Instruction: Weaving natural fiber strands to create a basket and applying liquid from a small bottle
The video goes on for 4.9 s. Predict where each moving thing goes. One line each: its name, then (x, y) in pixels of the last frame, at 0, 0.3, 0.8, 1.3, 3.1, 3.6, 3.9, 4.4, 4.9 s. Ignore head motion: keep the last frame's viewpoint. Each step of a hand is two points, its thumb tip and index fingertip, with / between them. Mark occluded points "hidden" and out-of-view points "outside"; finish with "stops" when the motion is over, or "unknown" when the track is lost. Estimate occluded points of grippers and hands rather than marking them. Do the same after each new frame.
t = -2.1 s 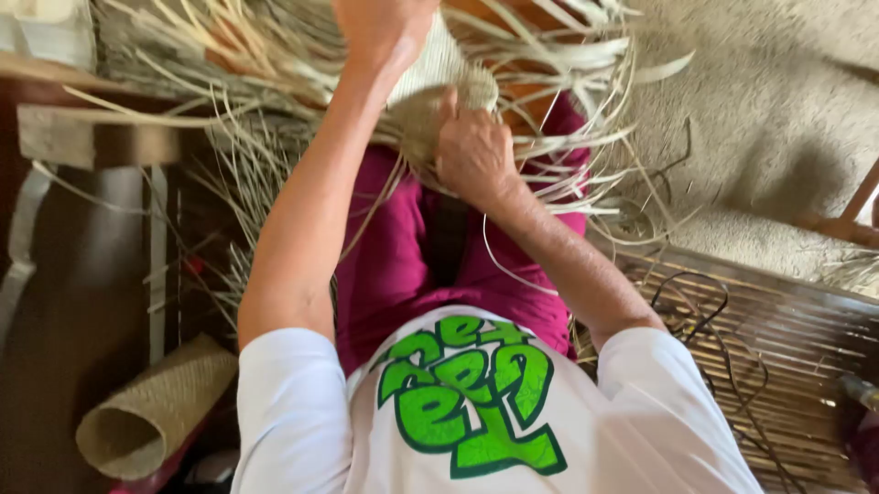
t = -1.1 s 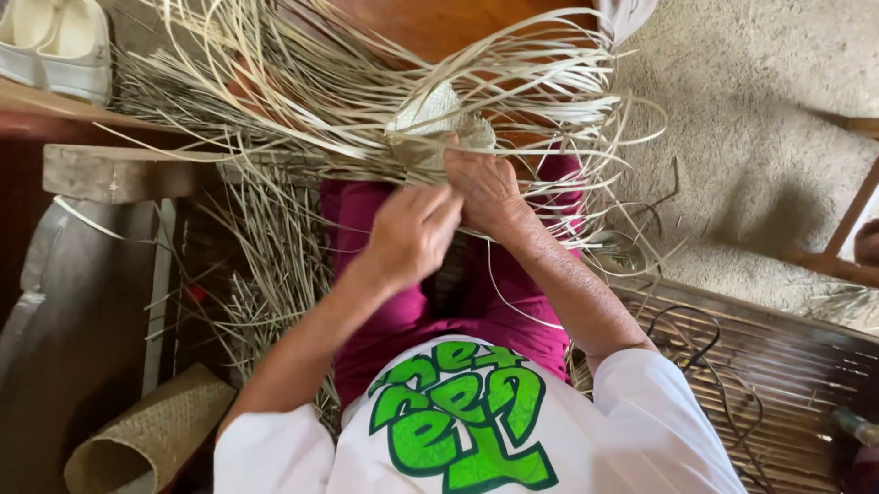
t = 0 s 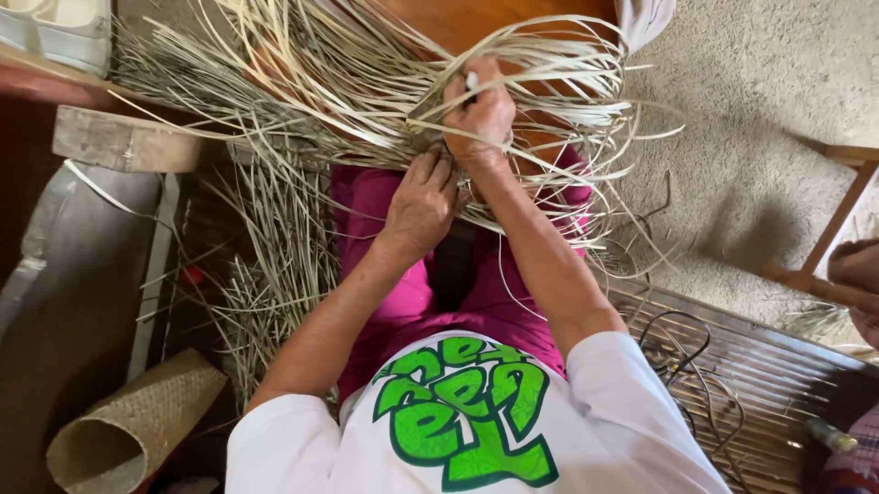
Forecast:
partly woven basket base with loose fiber strands: (446, 117) (445, 110) (449, 114) (450, 113) (466, 121) (462, 122) (479, 126) (460, 151) (447, 150)
small brown bottle with white cap: (470, 93) (461, 51) (470, 37) (474, 44) (515, 102) hidden hidden hidden (480, 243)
left hand: (467, 189)/(458, 160) (467, 189)/(458, 164) (464, 187)/(453, 161) (464, 185)/(460, 155) (453, 178)/(458, 150) (458, 169)/(461, 148) (460, 170)/(470, 139) (410, 185)/(386, 157) (430, 218)/(436, 204)
right hand: (463, 75)/(461, 72) (455, 39)/(455, 34) (462, 24)/(463, 22) (462, 25)/(469, 9) (498, 62)/(504, 53) unknown

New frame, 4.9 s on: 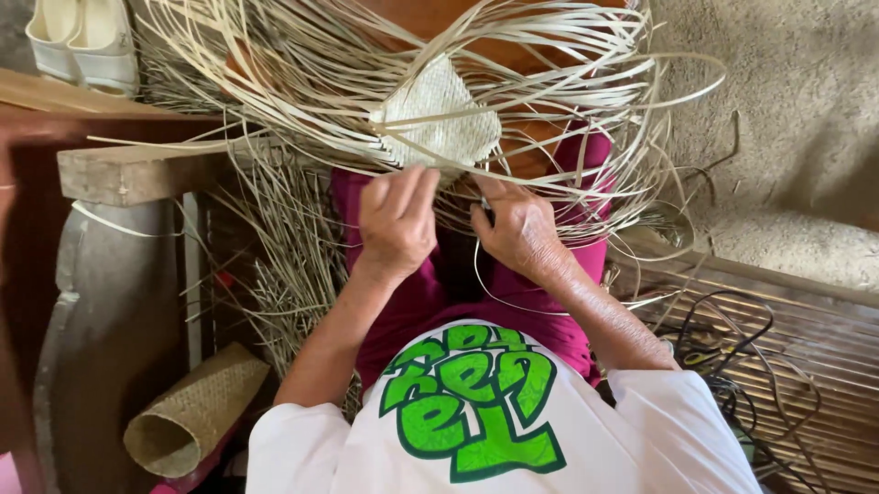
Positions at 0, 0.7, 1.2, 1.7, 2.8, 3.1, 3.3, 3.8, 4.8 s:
partly woven basket base with loose fiber strands: (437, 118) (438, 116) (451, 118) (450, 117) (413, 118) (409, 119) (415, 116) stops
small brown bottle with white cap: (486, 211) (497, 140) (484, 227) hidden (434, 95) (425, 103) (405, 71) (401, 71) (398, 78)
left hand: (427, 192)/(432, 176) (435, 177)/(440, 170) (416, 155)/(382, 124) (515, 215)/(497, 172) (513, 197)/(485, 154) (516, 198)/(488, 156) (517, 199)/(488, 147) (519, 196)/(491, 150) (516, 192)/(498, 154)
right hand: (472, 210)/(473, 174) (476, 134)/(470, 81) (478, 229)/(471, 181) (542, 140)/(537, 106) (420, 89)/(419, 80) (397, 92)/(394, 84) (381, 66)/(390, 77) (371, 60)/(378, 73) (373, 66)/(380, 79)

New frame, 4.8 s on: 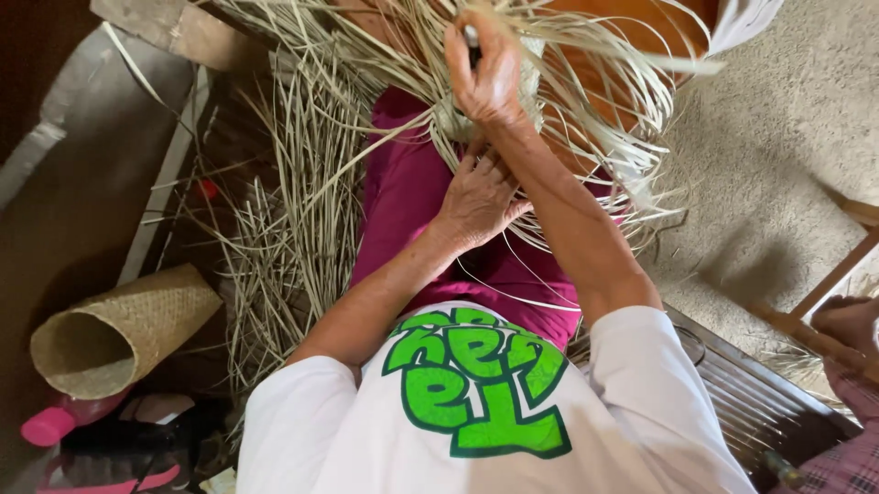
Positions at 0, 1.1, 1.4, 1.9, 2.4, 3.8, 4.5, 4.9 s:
partly woven basket base with loose fiber strands: (467, 99) (473, 88) (472, 89) (471, 88) (472, 92) (482, 89) stops
small brown bottle with white cap: (474, 52) (510, 80) (488, 29) (471, 31) (474, 28) (511, 27) (542, 85) (541, 78)
left hand: (534, 200)/(528, 161) (533, 200)/(525, 150) (531, 197)/(525, 147) (532, 194)/(525, 149) (529, 195)/(523, 142) (533, 200)/(526, 142) (532, 201)/(524, 151) (531, 202)/(525, 149)
right hand: (456, 31)/(455, 46) (497, 50)/(493, 51) (473, 10)/outside (455, 10)/(450, 19) (453, 1)/(457, 8) (493, 10)/(498, 3) (544, 53)/(536, 53) (534, 44)/(526, 47)

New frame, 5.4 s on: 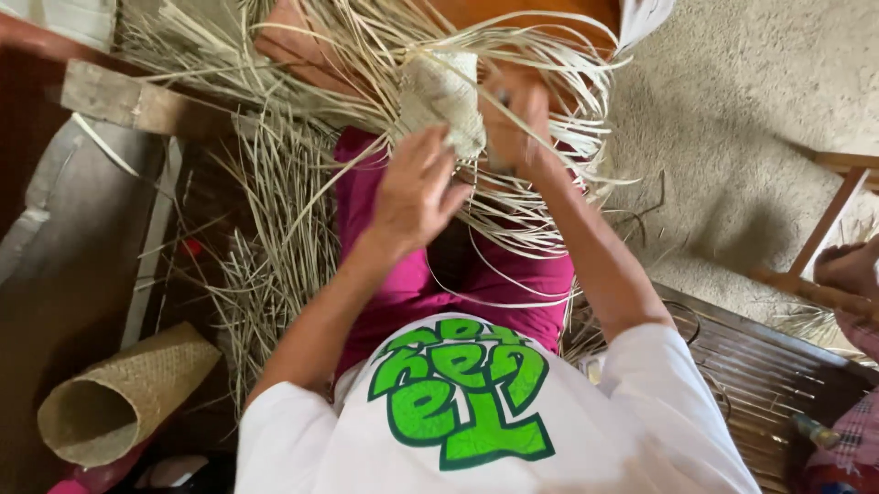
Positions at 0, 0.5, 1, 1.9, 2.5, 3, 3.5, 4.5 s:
partly woven basket base with loose fiber strands: (442, 104) (445, 111) (429, 115) (440, 122) (435, 120) (434, 125) (434, 103) (446, 114)
small brown bottle with white cap: (500, 113) (503, 136) (461, 99) (465, 74) (464, 105) (471, 91) (460, 87) (502, 83)
left hand: (473, 189)/(457, 155) (472, 205)/(447, 157) (474, 205)/(448, 160) (468, 206)/(448, 169) (466, 207)/(446, 168) (467, 202)/(443, 167) (474, 191)/(445, 149) (469, 191)/(444, 153)
right hand: (480, 100)/(477, 98) (485, 127)/(488, 125) (454, 73)/(453, 75) (456, 47)/(456, 54) (457, 75)/(453, 83) (463, 63)/(461, 68) (455, 57)/(453, 61) (496, 53)/(491, 59)

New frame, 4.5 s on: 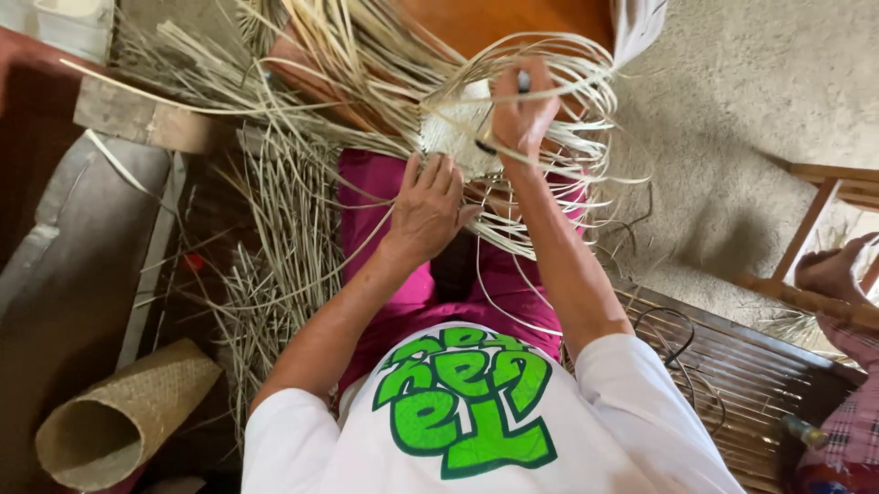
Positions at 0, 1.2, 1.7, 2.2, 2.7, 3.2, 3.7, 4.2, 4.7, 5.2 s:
partly woven basket base with loose fiber strands: (459, 129) (479, 122) (477, 153) (471, 138) (463, 143) (456, 163) (468, 152) (479, 152) stops
small brown bottle with white cap: (515, 99) (479, 170) (462, 128) (473, 112) (487, 78) (492, 143) (448, 147) (470, 123) (482, 99) (472, 118)
left hand: (481, 205)/(457, 167) (469, 219)/(460, 142) (476, 172)/(475, 124) (499, 138)/(497, 93) (521, 87)/(509, 62) (512, 166)/(506, 111) (458, 157)/(465, 116) (466, 132)/(496, 94) (477, 112)/(503, 73) (472, 127)/(500, 88)
right hand: (509, 69)/(504, 75) (465, 171)/(480, 138) (455, 196)/(450, 187) (433, 158)/(448, 142) (434, 187)/(444, 174) (430, 177)/(455, 147) (437, 216)/(441, 174) (436, 210)/(440, 170) (417, 212)/(436, 165) (420, 206)/(436, 164)

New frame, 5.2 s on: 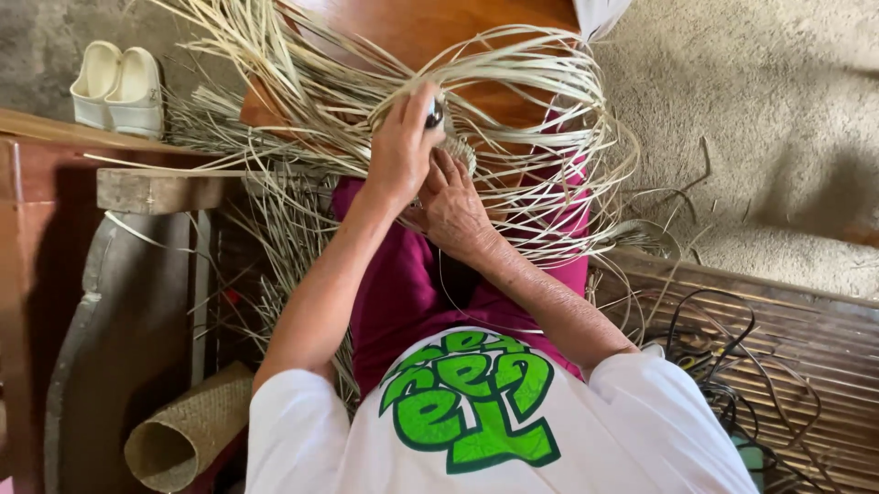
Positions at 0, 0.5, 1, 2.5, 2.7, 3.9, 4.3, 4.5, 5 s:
partly woven basket base with loose fiber strands: (442, 145) (449, 146) (428, 143) (444, 136) (446, 137) (421, 138) (430, 138) (431, 136) (423, 161)
small brown bottle with white cap: (431, 115) (446, 111) (397, 156) (438, 95) (433, 112) (458, 216) (475, 229) (476, 233) (473, 240)
left hand: (438, 123)/(444, 80) (450, 118)/(457, 77) (414, 161)/(399, 125) (440, 108)/(443, 68) (439, 120)/(440, 83) (405, 212)/(401, 197) (396, 149)/(386, 150) (409, 175)/(396, 151) (406, 205)/(396, 170)
right hand: (409, 208)/(416, 165) (403, 210)/(416, 162) (413, 205)/(421, 165) (427, 198)/(421, 161) (408, 207)/(415, 161) (441, 241)/(445, 194) (462, 242)/(464, 214) (462, 246)/(464, 218) (466, 249)/(461, 219)

